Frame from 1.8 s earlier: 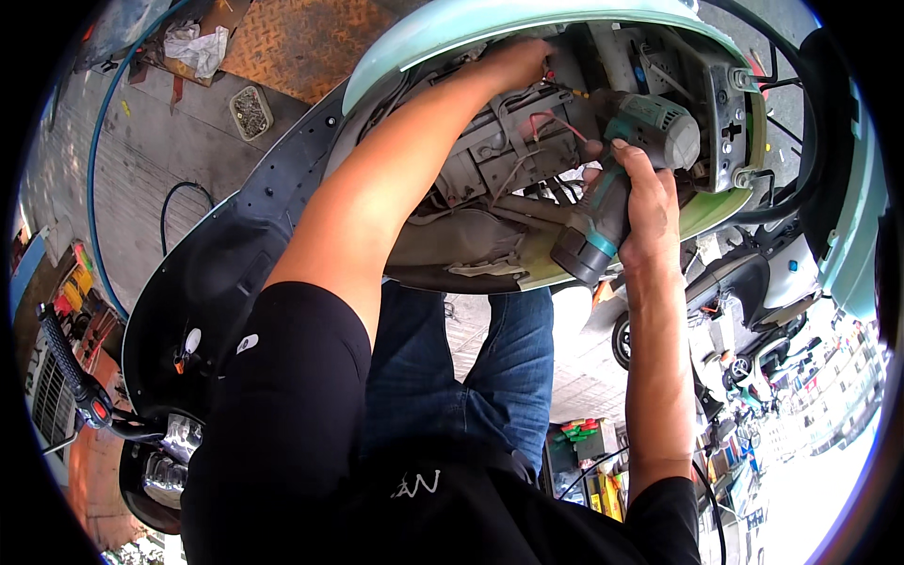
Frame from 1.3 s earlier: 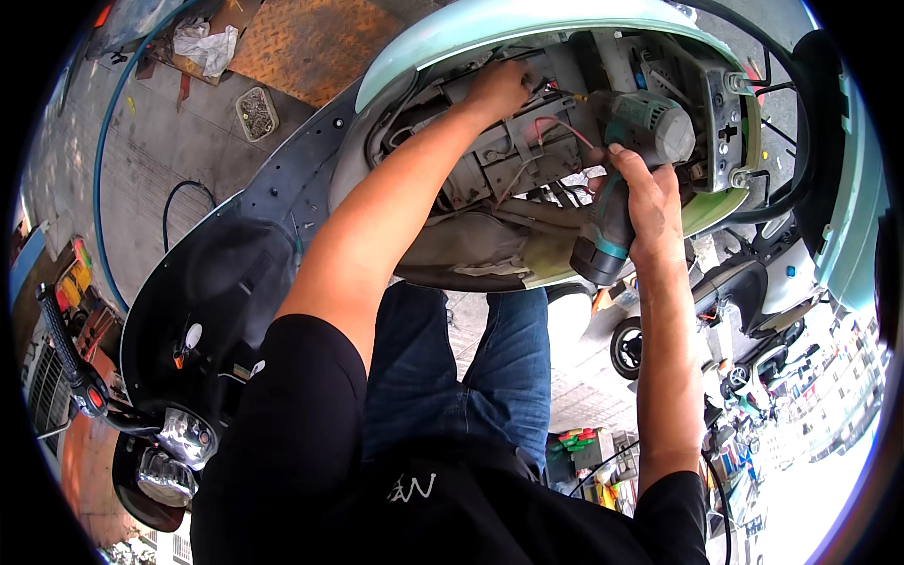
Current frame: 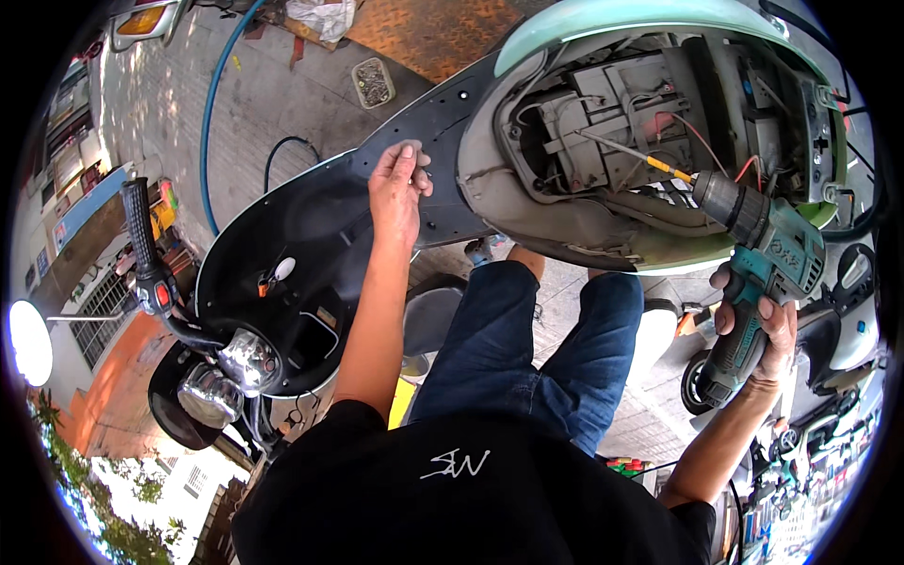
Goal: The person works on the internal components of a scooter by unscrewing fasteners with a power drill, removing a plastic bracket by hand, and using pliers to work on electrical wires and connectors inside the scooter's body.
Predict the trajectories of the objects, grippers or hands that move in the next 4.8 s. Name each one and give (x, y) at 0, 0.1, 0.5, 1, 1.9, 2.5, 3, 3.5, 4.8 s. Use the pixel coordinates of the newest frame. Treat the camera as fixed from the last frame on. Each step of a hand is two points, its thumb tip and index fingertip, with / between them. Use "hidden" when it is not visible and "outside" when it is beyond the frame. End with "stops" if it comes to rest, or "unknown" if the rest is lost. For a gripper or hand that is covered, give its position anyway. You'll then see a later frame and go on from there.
teal cordless drill: (760, 268) (733, 265) (611, 294) (455, 270) (445, 205) (434, 198) stops
grey cross-shaped bracket: (621, 113) (621, 113) (621, 113) (621, 113) (621, 113) (621, 113) (621, 113) (621, 131) (608, 106)
left hand: (416, 152)/(423, 150) (410, 179)/(415, 178) (422, 200)/(424, 197) (430, 233)/(454, 223) (424, 172)/(418, 180) (588, 137)/(580, 100) (638, 163)/(629, 132) (650, 186)/(643, 138) (646, 230)/(650, 177)
right hand: (762, 300)/(735, 255) (736, 298)/(707, 251) (600, 335)/(581, 292) (483, 295)/(474, 258) (643, 94)/(653, 90) (664, 115)/(676, 104) (659, 149)/(667, 152) (665, 126)/(652, 105) (628, 91)/(626, 79)

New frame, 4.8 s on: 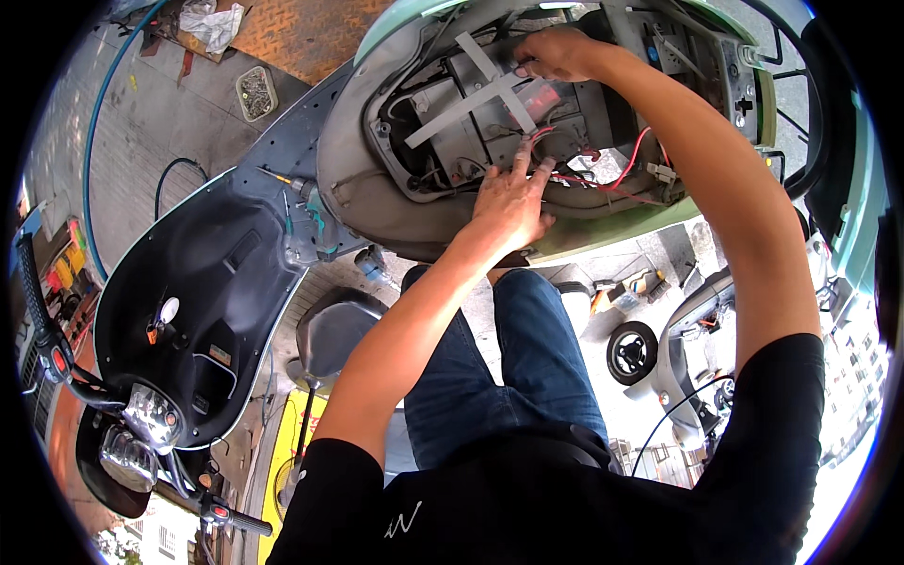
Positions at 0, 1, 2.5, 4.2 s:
grey cross-shaped bracket: (494, 89) (477, 120) (489, 110) (516, 122)
left hand: (545, 218)/(546, 161) (541, 232)/(548, 189) (388, 163)/(394, 154) (364, 154)/(384, 153)
right hand: (518, 72)/(517, 60) (522, 105)/(532, 99) (528, 106)/(542, 92) (566, 128)/(588, 142)

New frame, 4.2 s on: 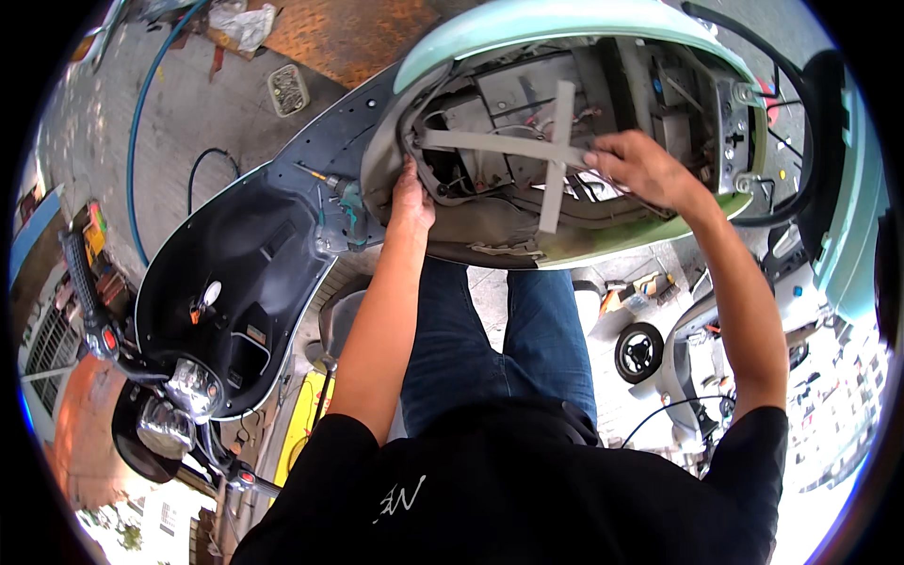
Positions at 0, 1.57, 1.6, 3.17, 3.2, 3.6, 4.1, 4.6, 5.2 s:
grey cross-shaped bracket: (551, 151) (328, 214) (327, 214) hidden hidden hidden hidden hidden hidden
left hand: (408, 151)/(425, 150) (335, 195)/(326, 192) (335, 194)/(323, 189) (479, 245)/(470, 232) (490, 244)/(479, 231) (587, 303)/(582, 285) (634, 263)/(619, 251) (614, 389)/(609, 374) (605, 406)/(605, 392)
right hand: (592, 159)/(609, 170) (537, 304)/(541, 298) (540, 305)/(544, 299) (504, 405)/(498, 399) (502, 406)/(496, 399) (494, 419)/(490, 411) (469, 423)/(464, 416) (418, 413)/(416, 408) (465, 411)/(464, 406)

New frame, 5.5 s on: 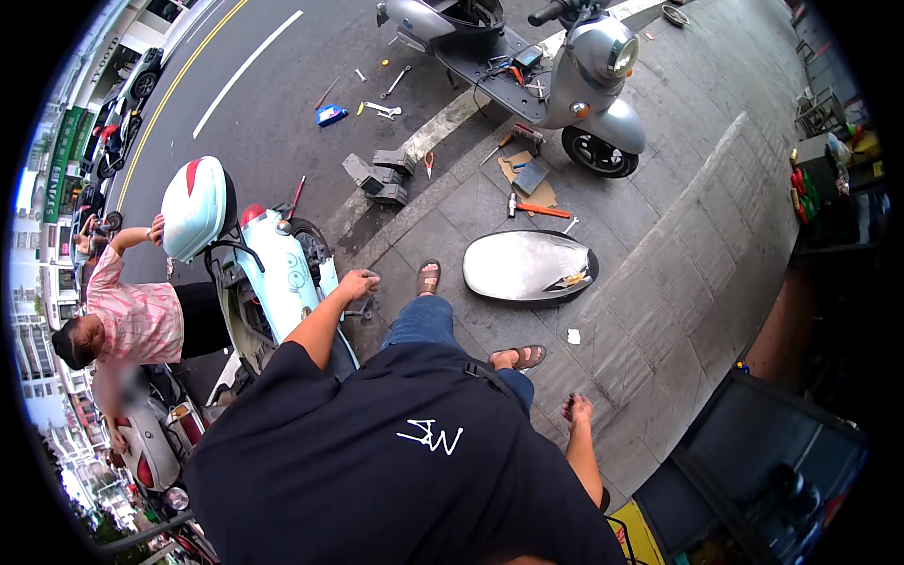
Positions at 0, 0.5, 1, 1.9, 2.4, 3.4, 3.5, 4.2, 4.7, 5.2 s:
metal lifting tongs with blue handle: hidden hidden hidden (509, 77) (513, 79) (440, 85) (427, 109) (436, 112) (401, 58) (267, 131)
metal lifting tongs with blue handle: (517, 165) (517, 165) (517, 165) (517, 165) (517, 165) (517, 165) (517, 165) (511, 163) (442, 97) (313, 76)
left hand: (379, 278)/(379, 280) (330, 233)/(337, 230) (326, 266)/(331, 271) (353, 216)/(356, 225) (384, 167)/(387, 172) (442, 89)/(438, 85) (423, 113)/(422, 110) (427, 111)/(431, 116) (393, 64)/(412, 60) (267, 145)/(272, 126)
right hand: (575, 392)/(571, 394) (519, 252)/(519, 256) (484, 104)/(483, 109) (509, 83)/(515, 87) (509, 78)/(521, 77) (515, 116)/(518, 117) (501, 152)/(506, 155) (507, 165)/(513, 169) (435, 91)/(435, 96) (296, 59)/(297, 71)

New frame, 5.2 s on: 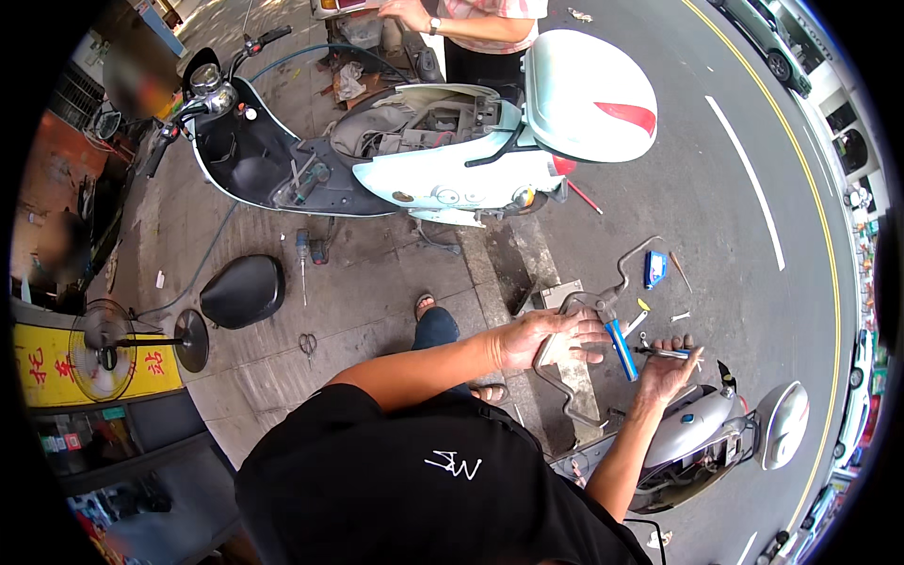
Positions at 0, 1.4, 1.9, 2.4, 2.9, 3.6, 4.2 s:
metal lifting tongs with blue handle: (602, 318) (309, 147) (359, 111) (370, 128) (335, 125) (311, 129) (329, 118)
metal lifting tongs with blue handle: (667, 353) (442, 135) (413, 166) (419, 186) (409, 179) (393, 192) (407, 171)
left hand: (576, 316)/(611, 319) (317, 146)/(321, 152) (363, 110)/(368, 111) (370, 128)/(378, 131) (340, 118)/(347, 121) (314, 126)/(320, 132) (331, 117)/(339, 120)
right hand: (702, 348)/(688, 338) (445, 117)/(437, 121) (416, 149)/(414, 153) (430, 161)/(428, 162) (414, 157)/(411, 158) (407, 178)/(407, 179) (416, 152)/(414, 152)

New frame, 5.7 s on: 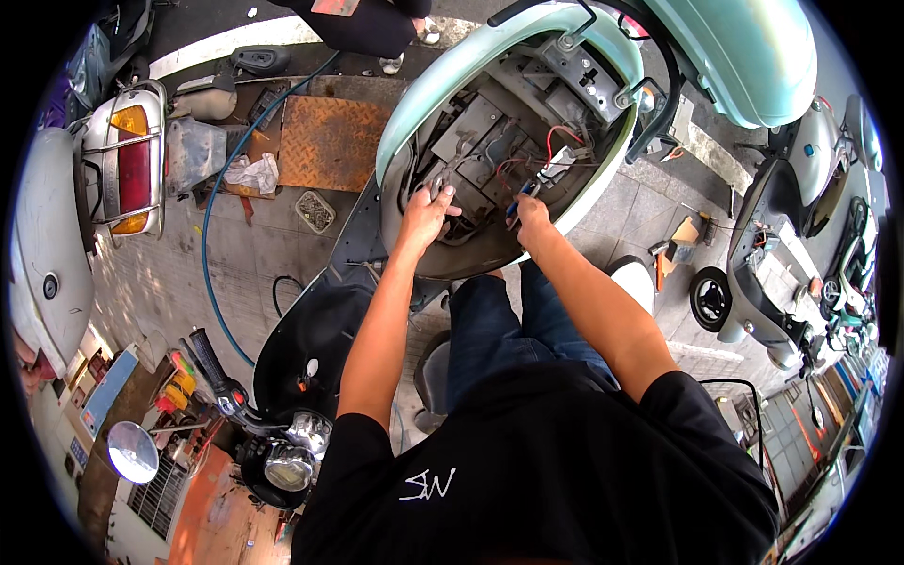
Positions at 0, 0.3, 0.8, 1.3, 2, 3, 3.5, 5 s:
metal lifting tongs with blue handle: (436, 188) (445, 165) (461, 144) (499, 144) (503, 146) (506, 151) (502, 145) (498, 148)
metal lifting tongs with blue handle: (524, 198) (512, 198) (517, 187) (531, 180) (538, 185) (520, 203) (537, 200) (545, 223)
left hand: (453, 186)/(450, 185) (463, 163)/(459, 165) (477, 144)/(470, 149) (501, 148)/(493, 148) (505, 145)/(494, 137) (509, 150)/(497, 139) (504, 148)/(492, 137) (515, 165)/(508, 150)
right hand: (515, 192)/(513, 197) (511, 188)/(507, 195) (516, 186)/(510, 190) (525, 177)/(525, 174) (535, 170)/(529, 176) (512, 185)/(508, 195) (530, 185)/(524, 195) (549, 200)/(539, 204)

